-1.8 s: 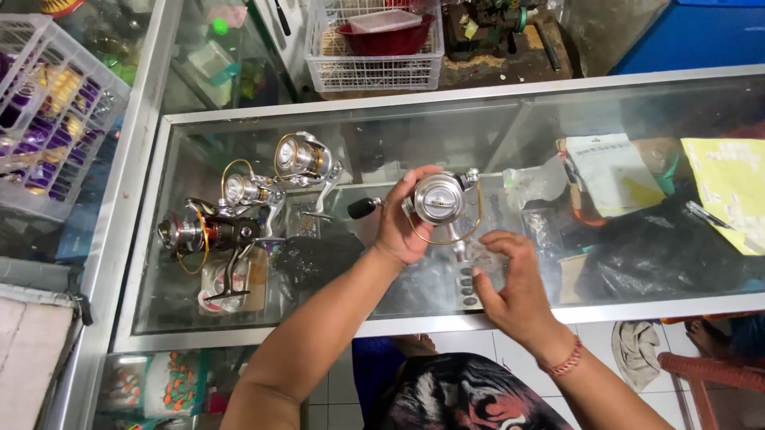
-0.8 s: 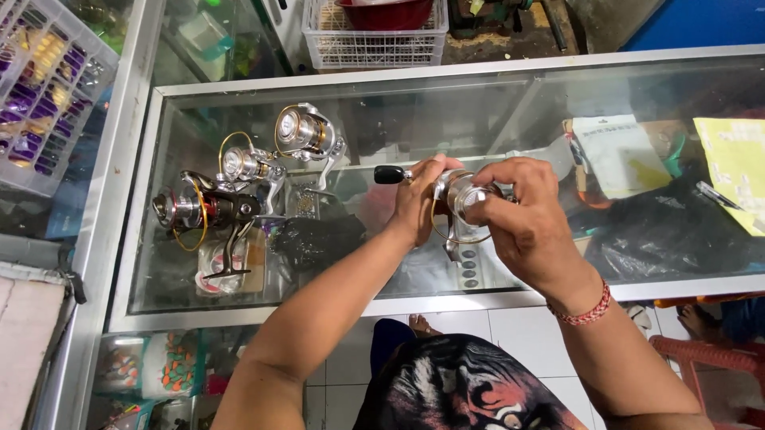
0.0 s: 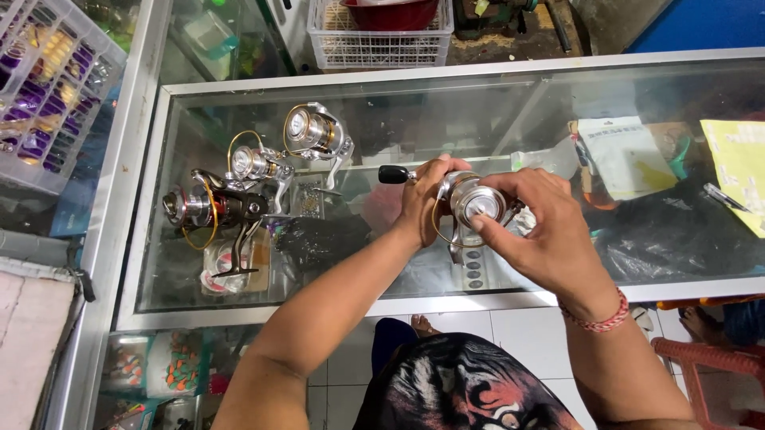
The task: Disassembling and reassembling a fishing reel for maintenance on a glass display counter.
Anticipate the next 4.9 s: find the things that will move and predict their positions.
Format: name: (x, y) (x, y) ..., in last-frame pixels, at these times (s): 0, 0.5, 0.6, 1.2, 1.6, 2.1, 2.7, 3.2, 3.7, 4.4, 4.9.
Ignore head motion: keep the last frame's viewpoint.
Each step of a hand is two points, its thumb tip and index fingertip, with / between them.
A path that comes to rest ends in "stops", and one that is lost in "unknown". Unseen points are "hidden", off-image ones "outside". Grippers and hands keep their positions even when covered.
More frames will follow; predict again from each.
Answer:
right hand: (470, 221)/(480, 189) (475, 207)/(484, 192) (480, 217)/(480, 191) (495, 210)/(474, 187) (469, 214)/(471, 190) (474, 200)/(476, 194) (470, 204)/(472, 190) (471, 201)/(474, 190) (491, 197)/(471, 185) (488, 211)/(484, 197) (479, 238)/(483, 215)

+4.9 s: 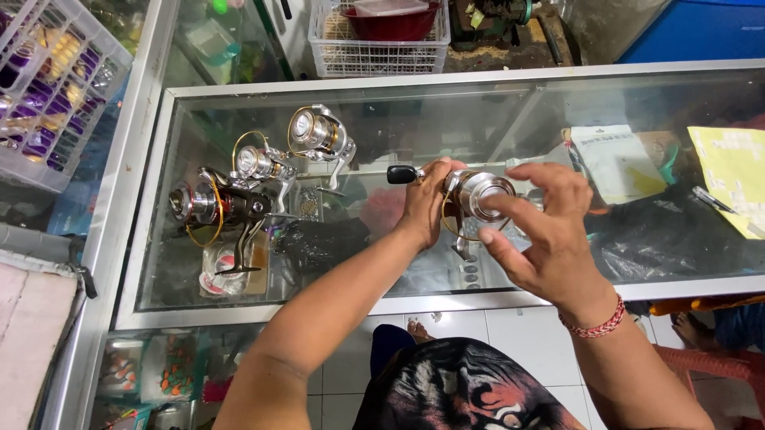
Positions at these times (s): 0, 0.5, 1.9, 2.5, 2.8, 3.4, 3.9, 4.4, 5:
right hand: (480, 230)/(485, 209) (488, 213)/(502, 196) (487, 223)/(495, 195) (491, 231)/(492, 218) (480, 241)/(477, 227) (490, 237)/(493, 209) (485, 238)/(485, 218) (488, 219)/(498, 191) (481, 238)/(476, 217)

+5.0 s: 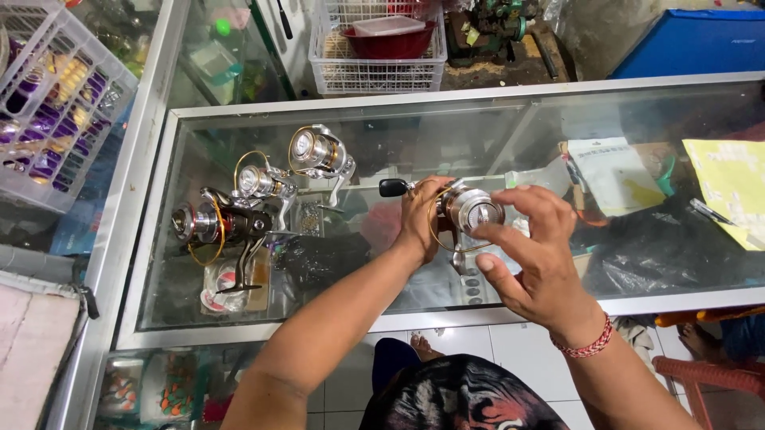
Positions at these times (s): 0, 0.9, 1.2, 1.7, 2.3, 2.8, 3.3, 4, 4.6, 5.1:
silver reel spool with drag knob: (478, 215) (479, 214) (478, 217) (477, 213) (479, 215) (484, 217) (514, 203) (534, 190) (524, 193) (525, 191)
left hand: (441, 177)/(454, 176) (439, 174)/(451, 173) (437, 173)/(450, 173) (437, 171)/(450, 171) (437, 174)/(449, 174) (445, 180)/(459, 180) (453, 199)/(458, 183) (437, 174)/(452, 177) stops
right hand: (478, 257)/(473, 236) (495, 253)/(490, 237) (479, 265)/(473, 243) (497, 254)/(488, 237) (472, 245)/(490, 196) (468, 233)/(492, 226) (506, 216)/(520, 174) (559, 173)/(532, 167) (520, 189)/(531, 157) (516, 203)/(531, 166)

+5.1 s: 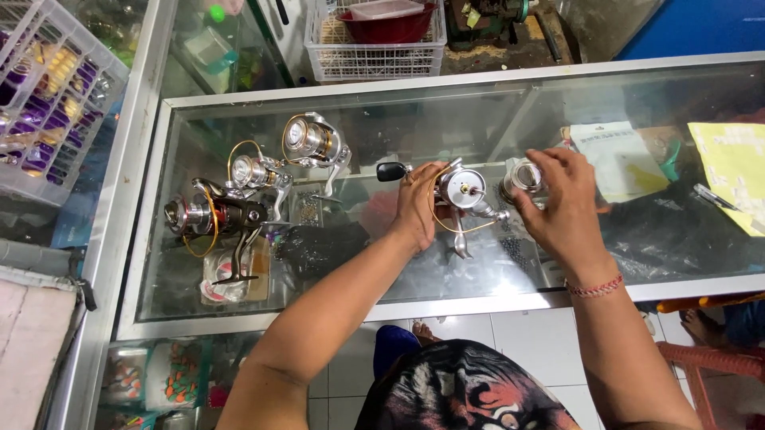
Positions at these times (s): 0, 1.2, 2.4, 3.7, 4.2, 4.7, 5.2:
silver spinning reel with gold bail and black handle knob: (461, 191) (459, 194) (446, 181) stops
small silver washer: hidden (471, 197) hidden (475, 226) stops
left hand: (432, 161)/(442, 164) (444, 162)/(453, 162) (426, 154)/(431, 160) (428, 154)/(436, 159) (425, 156)/(433, 160) (428, 158)/(423, 155) (424, 163)/(421, 158)
right hand: (515, 192)/(529, 153) (471, 204)/(471, 187) (481, 226)/(472, 218) (495, 220)/(487, 217) (510, 227)/(491, 219) (541, 215)/(536, 204) (618, 191)/(589, 189)

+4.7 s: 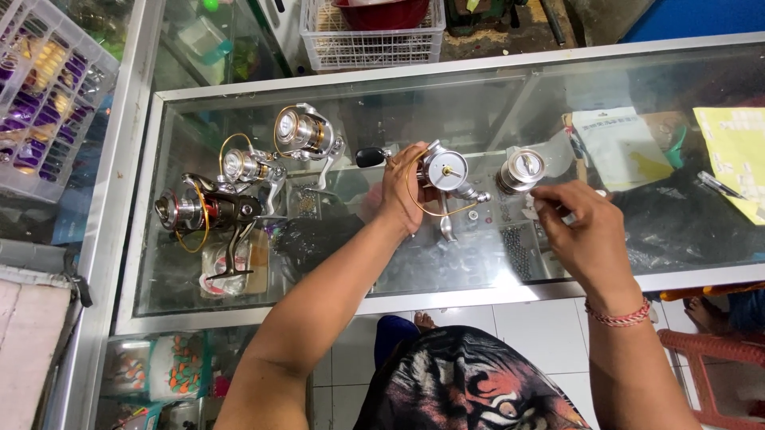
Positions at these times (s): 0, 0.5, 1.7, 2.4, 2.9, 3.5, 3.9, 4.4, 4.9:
crumpled white tissue: (533, 208) (533, 208) (542, 204) (576, 213) (553, 195) (545, 213) (524, 210) (545, 213) (536, 205)
left hand: (423, 148)/(419, 144) (419, 153)/(417, 148) (423, 155)/(421, 148) (418, 161)/(420, 148) (426, 151)/(428, 148) (405, 228)/(422, 151) (422, 157)/(422, 149) (426, 150)/(427, 147) (429, 150)/(431, 149)
right hand: (537, 205)/(533, 194) (617, 179)/(586, 178) (568, 202)/(553, 189) (588, 218)/(577, 204) (574, 200)/(577, 170) (555, 204)/(555, 187) (525, 241)/(524, 215) (552, 232)/(549, 210) (544, 206)/(544, 192)

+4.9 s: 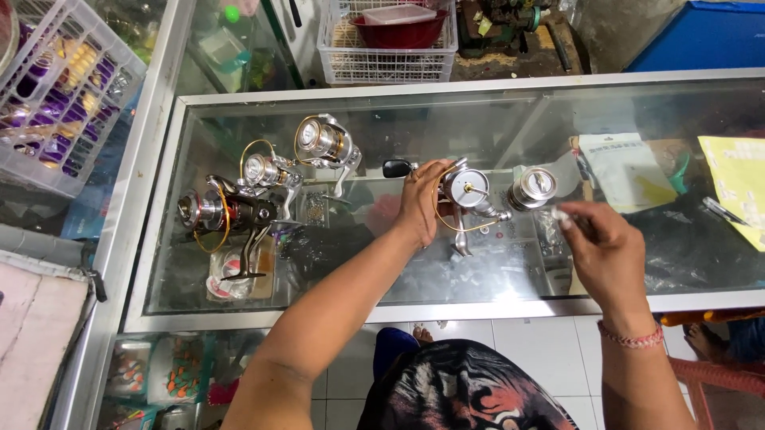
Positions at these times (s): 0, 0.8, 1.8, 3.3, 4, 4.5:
crumpled white tissue: (561, 217) hidden (566, 207) hidden (574, 237) (583, 236)
left hand: (446, 163)/(446, 162) (447, 163)/(456, 168) (423, 212)/(451, 168) (448, 162)/(447, 158) (447, 160)/(451, 160) (442, 156)/(450, 163)
right hand: (559, 221)/(559, 208) (478, 198)/(470, 201) (562, 212)/(560, 202) (589, 215)/(577, 202) (551, 234)/(550, 221) (494, 235)/(489, 225)

